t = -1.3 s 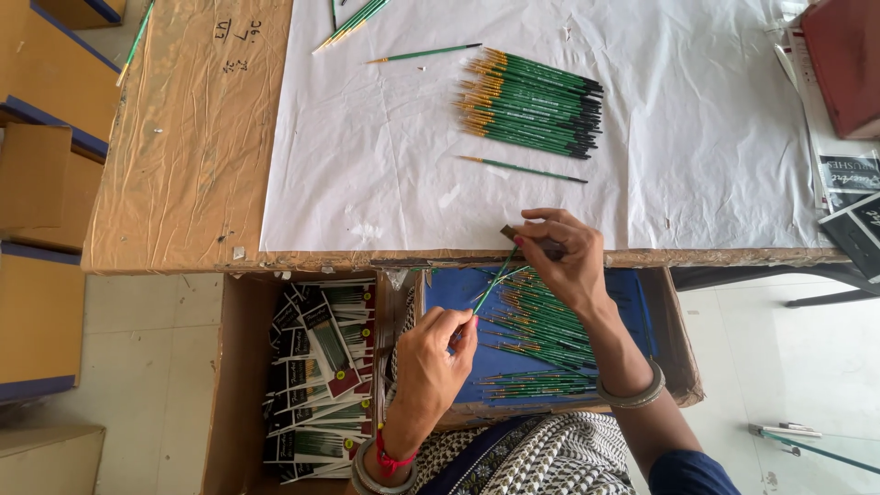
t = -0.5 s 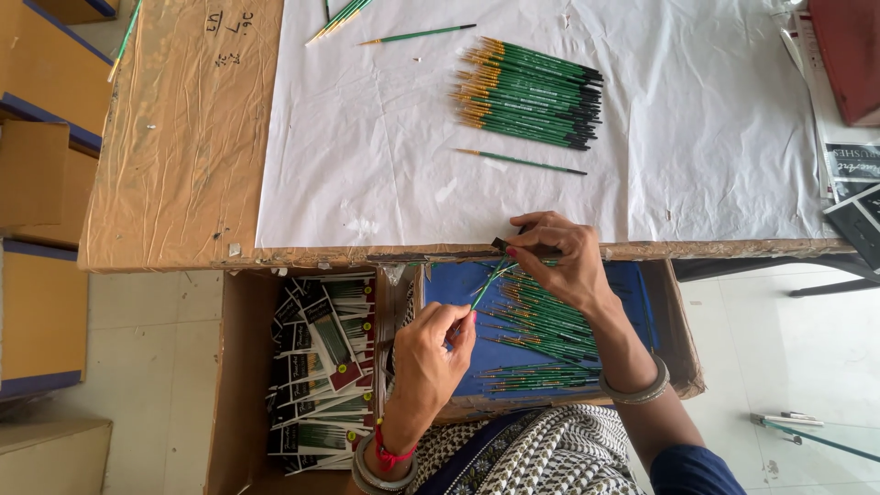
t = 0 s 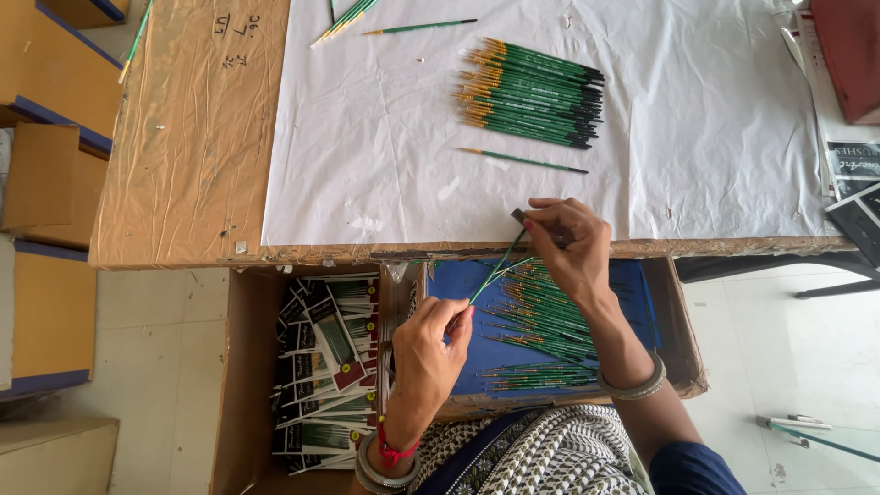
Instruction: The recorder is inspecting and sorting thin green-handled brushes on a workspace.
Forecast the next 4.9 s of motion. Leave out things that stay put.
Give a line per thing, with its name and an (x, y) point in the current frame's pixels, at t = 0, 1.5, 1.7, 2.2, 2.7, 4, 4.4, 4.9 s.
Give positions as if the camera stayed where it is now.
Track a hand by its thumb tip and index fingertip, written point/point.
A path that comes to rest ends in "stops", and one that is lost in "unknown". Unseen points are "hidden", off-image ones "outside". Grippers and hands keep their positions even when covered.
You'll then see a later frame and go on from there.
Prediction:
small dark sandpaper piece: (520, 216) (704, 181) (704, 185) (507, 265) (512, 255) (532, 228) (508, 254) (699, 170)
thin green-handled brush: (524, 161) (568, 200) (548, 253) (537, 244) (531, 248) (528, 258) (608, 256) hidden
left hand: (470, 312)/(464, 305) (515, 244)/(507, 245) (511, 298)/(506, 291) (509, 298)/(506, 303) (508, 298)/(505, 305) (504, 299)/(504, 304) (547, 319)/(539, 316) (533, 234)/(540, 222)
right hand: (527, 229)/(525, 218) (712, 184)/(715, 178) (707, 189)/(713, 183) (525, 274)/(517, 264) (525, 260)/(520, 247) (541, 238)/(539, 231) (524, 257)/(525, 253) (707, 177)/(714, 169)

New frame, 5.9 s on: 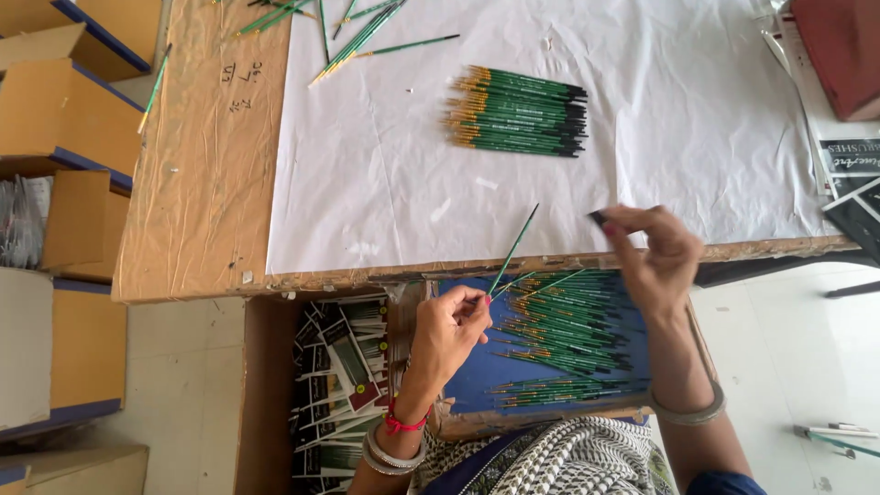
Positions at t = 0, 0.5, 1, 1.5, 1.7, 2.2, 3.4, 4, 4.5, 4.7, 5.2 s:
small dark sandpaper piece: (598, 217) (477, 275) (472, 271) (474, 273) (473, 273) (491, 253) (654, 174) (665, 167) (581, 208) (495, 251) (476, 262)
thin green-handled brush: (512, 253) (500, 251) (495, 251) (494, 253) (492, 254) (493, 261) hidden hidden hidden hidden hidden
thin green-handled brush: hidden hidden hidden hidden hidden hidden (518, 149) (539, 173) (500, 249) (496, 248) (492, 249)
left hand: (490, 305)/(489, 299) (484, 303)/(482, 309) (482, 306)/(478, 312) (481, 304)/(475, 311) (480, 303)/(474, 308) (480, 307)/(477, 310) (468, 146)/(463, 158) (480, 209)/(475, 205) (485, 307)/(486, 306) (482, 304)/(488, 308) (478, 305)/(485, 309)
right hand: (609, 226)/(611, 218) (492, 280)/(487, 272) (487, 283)/(481, 275) (487, 280)/(481, 273) (487, 280)/(482, 274) (501, 261)/(498, 255) (663, 182)/(668, 174) (672, 174)/(678, 165) (594, 215)/(595, 213) (514, 258)/(506, 250) (489, 269)/(483, 260)

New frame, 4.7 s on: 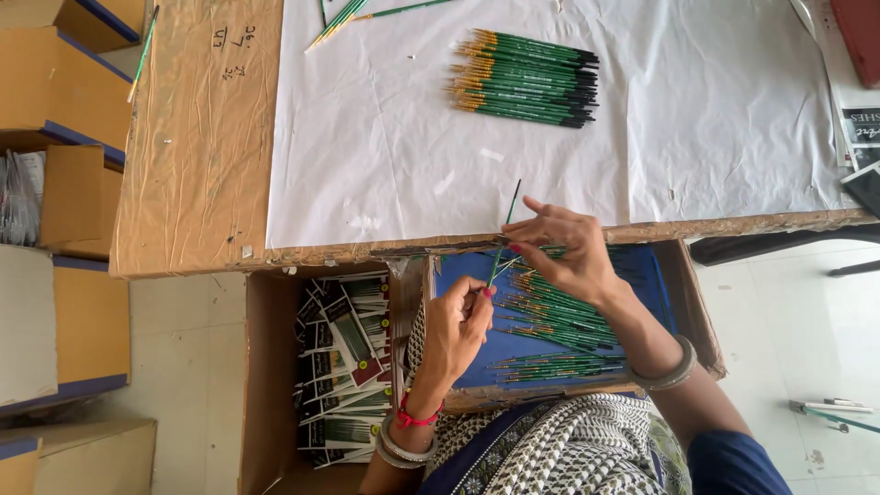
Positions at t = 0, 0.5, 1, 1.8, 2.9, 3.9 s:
small dark sandpaper piece: (503, 239) (483, 251) (481, 254) (480, 254) (483, 248) (499, 247)
right hand: (523, 247)/(515, 239) (496, 258)/(491, 248) (496, 262)/(488, 252) (494, 263)/(489, 252) (495, 256)/(494, 249) (510, 253)/(510, 247)

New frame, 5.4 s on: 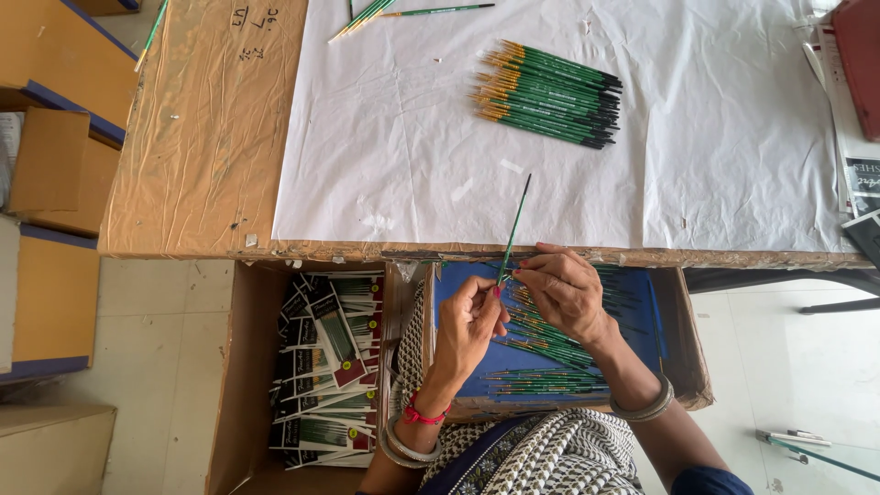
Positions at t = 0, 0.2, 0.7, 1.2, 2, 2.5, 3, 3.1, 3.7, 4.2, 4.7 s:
small dark sandpaper piece: (513, 271) (514, 266) (514, 267) (512, 268) (513, 275) (626, 152) (658, 178) (657, 177) (632, 182) (604, 199) (609, 194)
thin green-handled brush: (513, 231) (513, 230) (514, 230) (515, 231) (514, 232) (556, 292) (550, 256) (549, 255) (626, 339) hidden hidden
thin green-handled brush: hidden hidden hidden hidden hidden hidden hidden hidden (560, 134) (561, 146) (569, 199)
small white wad: hidden hidden hidden hidden hidden hidden hidden hidden (673, 211) (644, 214) (656, 213)
left hand: (499, 293)/(505, 294) (499, 293)/(504, 292) (499, 293)/(504, 292) (499, 294)/(505, 294) (497, 295)/(503, 295) (511, 323)/(519, 315) (505, 303)/(516, 301) (506, 302)/(515, 299) (506, 130)/(511, 132) (508, 125)/(507, 133) (508, 234)/(507, 224)
right hand: (521, 278)/(518, 272) (522, 273)/(520, 268) (523, 272)/(522, 266) (522, 274)/(519, 271) (524, 281)/(523, 275) (635, 157)/(633, 150) (668, 181)/(669, 175) (666, 180)/(667, 174) (643, 192)/(642, 175) (616, 206)/(617, 193) (622, 202)/(618, 193)

